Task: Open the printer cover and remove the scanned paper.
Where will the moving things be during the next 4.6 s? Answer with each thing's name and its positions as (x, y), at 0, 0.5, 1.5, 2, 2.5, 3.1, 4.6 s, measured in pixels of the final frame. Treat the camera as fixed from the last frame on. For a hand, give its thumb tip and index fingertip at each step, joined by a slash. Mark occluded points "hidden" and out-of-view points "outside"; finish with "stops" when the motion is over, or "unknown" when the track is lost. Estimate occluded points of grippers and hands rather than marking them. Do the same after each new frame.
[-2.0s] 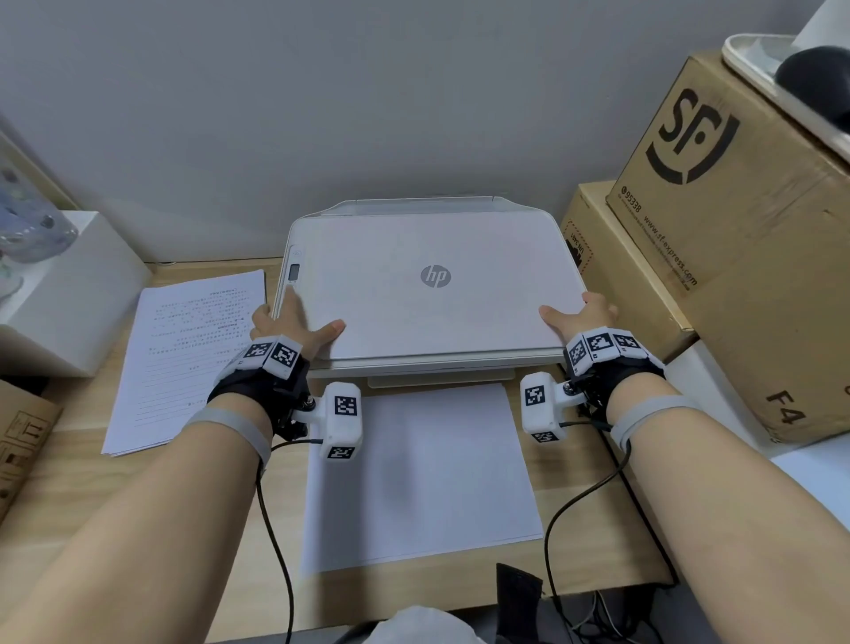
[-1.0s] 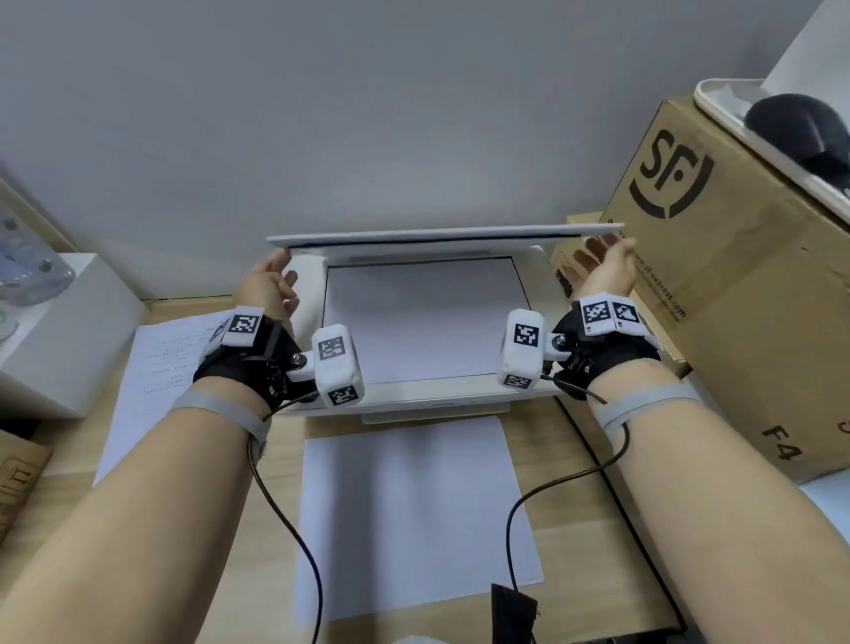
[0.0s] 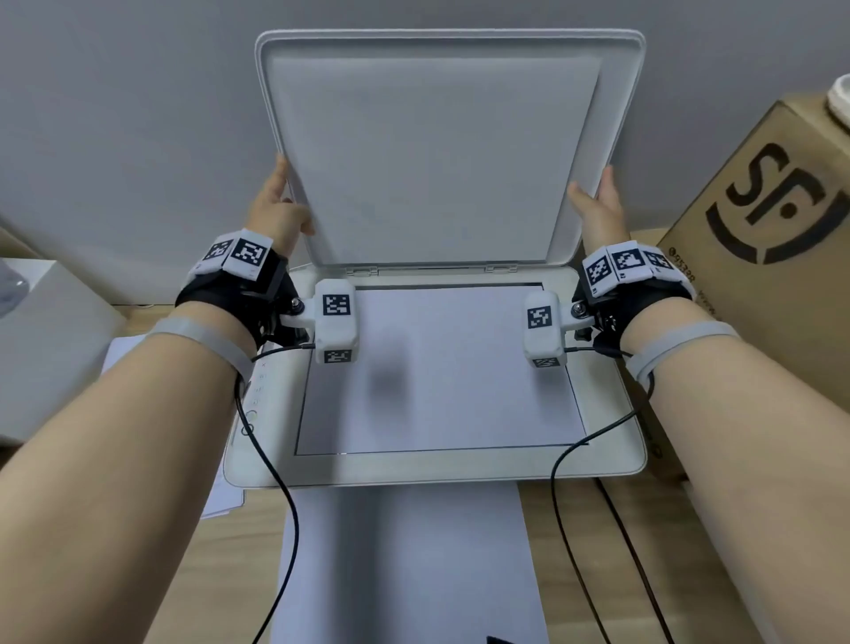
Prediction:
white HP printer cover: (445, 153) (444, 208) stops
white paper sheet: (438, 369) (438, 369) (431, 355) (425, 408) (406, 563) (406, 594) (406, 593)
printed paper sheet: (122, 353) (122, 353) (122, 353) (122, 353) (122, 353) (122, 353) (119, 439)
left hand: (301, 228)/(289, 162) (326, 368)/(319, 322) (341, 417)/(317, 353) (286, 435)/(289, 438) (287, 595)/(294, 610) (298, 611)/(274, 632) (75, 523)/(62, 516)
right hand: (567, 180)/(603, 167) (549, 320)/(562, 331) (529, 367)/(554, 334) (548, 449)/(554, 427) (512, 556)/(516, 561) (501, 586)/(533, 580) (222, 488)/(246, 447)

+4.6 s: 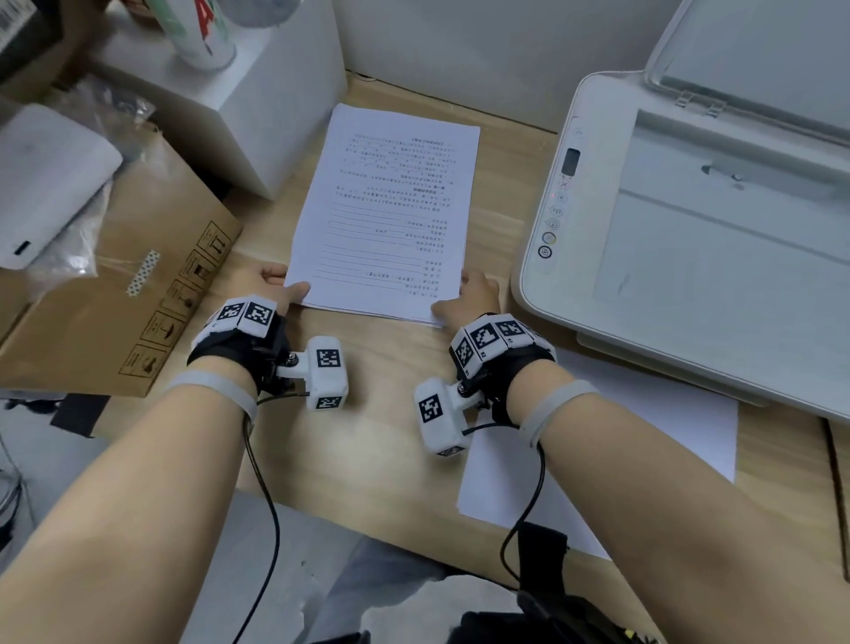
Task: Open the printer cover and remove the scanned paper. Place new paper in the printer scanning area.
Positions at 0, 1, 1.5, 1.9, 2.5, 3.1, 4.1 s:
printed paper sheet: (388, 215) (427, 168) (754, 188) (786, 275) (780, 266) (776, 262) (772, 261)
left hand: (304, 284)/(287, 272) (343, 161)/(352, 173) (552, 175)/(523, 133) (645, 284)/(657, 241) (640, 277)/(651, 213) (637, 279)/(640, 213) (640, 278)/(643, 212)
right hand: (441, 303)/(460, 273) (425, 239)/(416, 243) outside outside outside stops

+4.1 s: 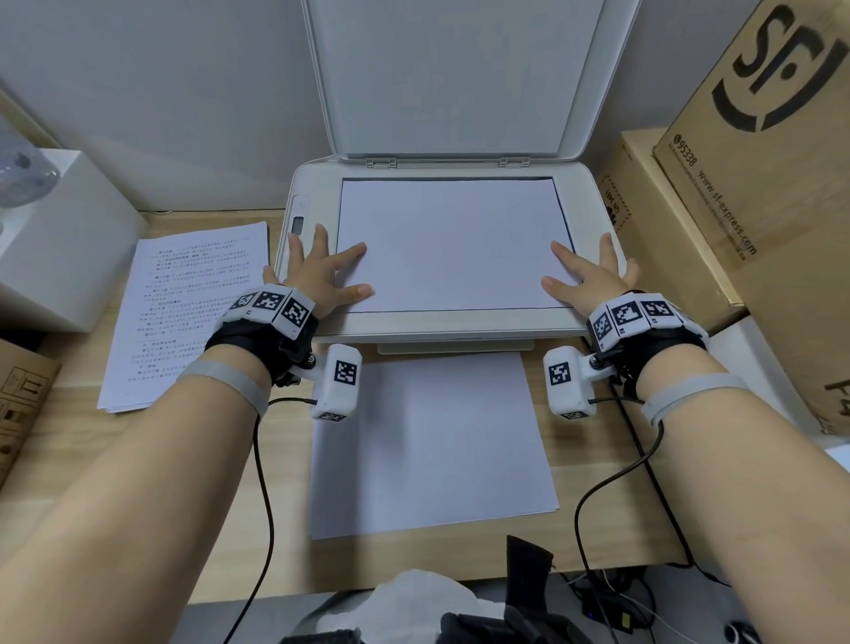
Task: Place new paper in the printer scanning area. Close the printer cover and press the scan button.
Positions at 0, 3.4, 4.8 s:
white HP printer cover: (461, 74) (461, 74) (473, 143)
left hand: (372, 287)/(362, 242) (376, 237)/(355, 195) (233, 99)/(302, 112)
right hand: (542, 280)/(552, 246) (553, 151)/(560, 184) (698, 94)/(666, 125)

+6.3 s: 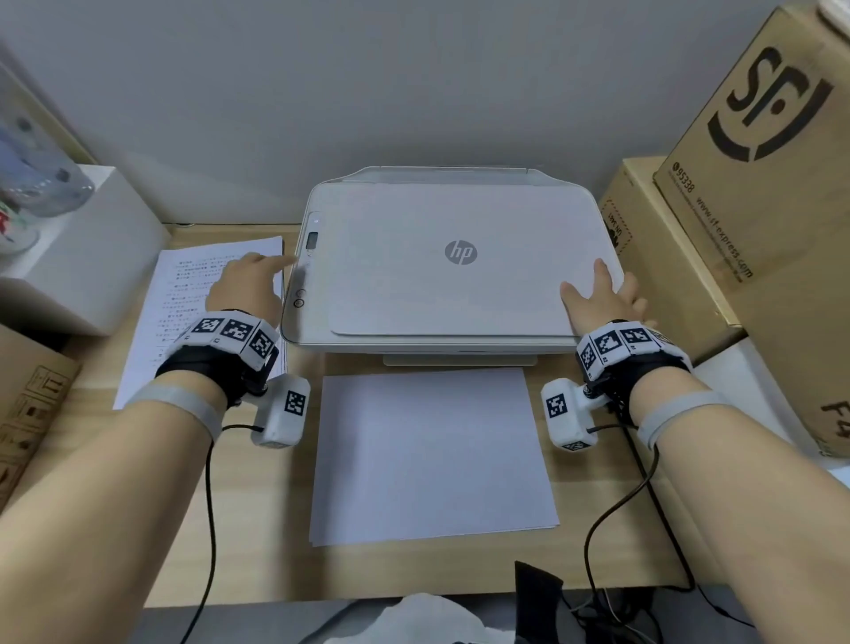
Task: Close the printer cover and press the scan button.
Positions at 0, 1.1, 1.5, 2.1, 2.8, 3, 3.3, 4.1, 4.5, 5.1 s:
left hand: (250, 293)/(287, 252) (363, 280)/(284, 267) (362, 287)/(287, 268) (362, 287)/(286, 265) (362, 289)/(287, 266) (362, 289)/(286, 267) (362, 290)/(287, 268) (362, 289)/(284, 263) (364, 288)/(296, 255) (352, 249)/(328, 255)
right hand: (569, 284)/(599, 264) (553, 290)/(595, 261) (550, 298)/(598, 262) (549, 300)/(597, 262) (550, 302)/(599, 263) (549, 302)/(598, 263) (549, 303)/(597, 264) (550, 301)/(598, 262) (553, 298)/(616, 265) (623, 234)/(635, 255)

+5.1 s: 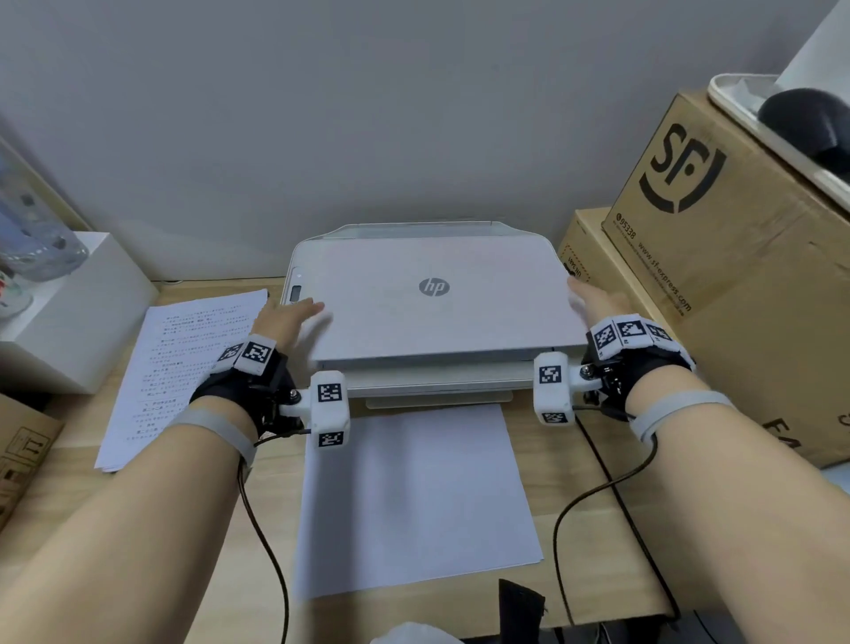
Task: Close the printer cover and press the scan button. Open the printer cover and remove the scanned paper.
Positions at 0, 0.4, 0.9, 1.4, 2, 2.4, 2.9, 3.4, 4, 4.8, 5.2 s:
white HP printer cover: (438, 292) (450, 240) (439, 158) (440, 148) (437, 207) stops
printed paper sheet: hidden (432, 308) (432, 308) (432, 308) (432, 308) (428, 308) (432, 302) (440, 303) (432, 370) (414, 487) (409, 489)
left hand: (333, 301)/(310, 306) (284, 244)/(293, 245) (318, 206)/(310, 165) (330, 191)/(313, 146) (353, 315)/(328, 268) (358, 355)/(339, 304) (357, 357)/(340, 303) (360, 355)/(345, 307) (323, 403)/(319, 385) (322, 504)/(306, 511) (319, 503)/(297, 504)
right hand: (575, 277)/(590, 295) (631, 231)/(599, 234) (576, 150)/(582, 149) (530, 152)/(566, 140) (504, 294)/(528, 281) (504, 336)/(537, 320) (487, 306)/(512, 316) (528, 309)/(537, 307) (532, 408)/(534, 397) (502, 492)/(518, 477) (497, 486)/(503, 475)

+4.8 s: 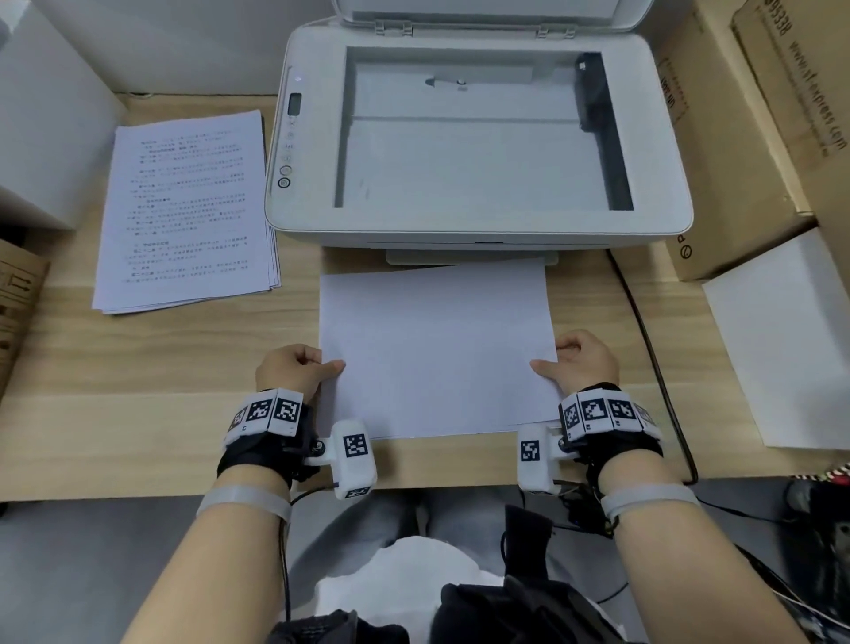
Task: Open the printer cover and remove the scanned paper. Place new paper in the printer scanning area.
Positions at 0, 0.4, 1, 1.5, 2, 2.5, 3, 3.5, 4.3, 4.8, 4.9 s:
printed paper sheet: (186, 210) (186, 210) (186, 210) (170, 204) (148, 206) (129, 183) (323, 74) (476, 142) (480, 133) stops
left hand: (341, 360)/(324, 365) (337, 358)/(314, 358) (141, 292)/(109, 288) (118, 282)/(111, 288) (57, 265)/(77, 280) (41, 147)/(76, 169) (204, 157)/(137, 124) (326, 165)/(339, 133) (362, 173)/(346, 128) stops
right hand: (532, 360)/(552, 346) (528, 354)/(538, 343) (266, 280)/(280, 256) (252, 263)/(279, 235) (222, 290)/(246, 229) (183, 194)/(180, 188) (439, 45)/(436, 27) (605, 112)/(642, 73) (595, 182)/(607, 145) (590, 189)/(607, 154) (589, 188)/(607, 155)

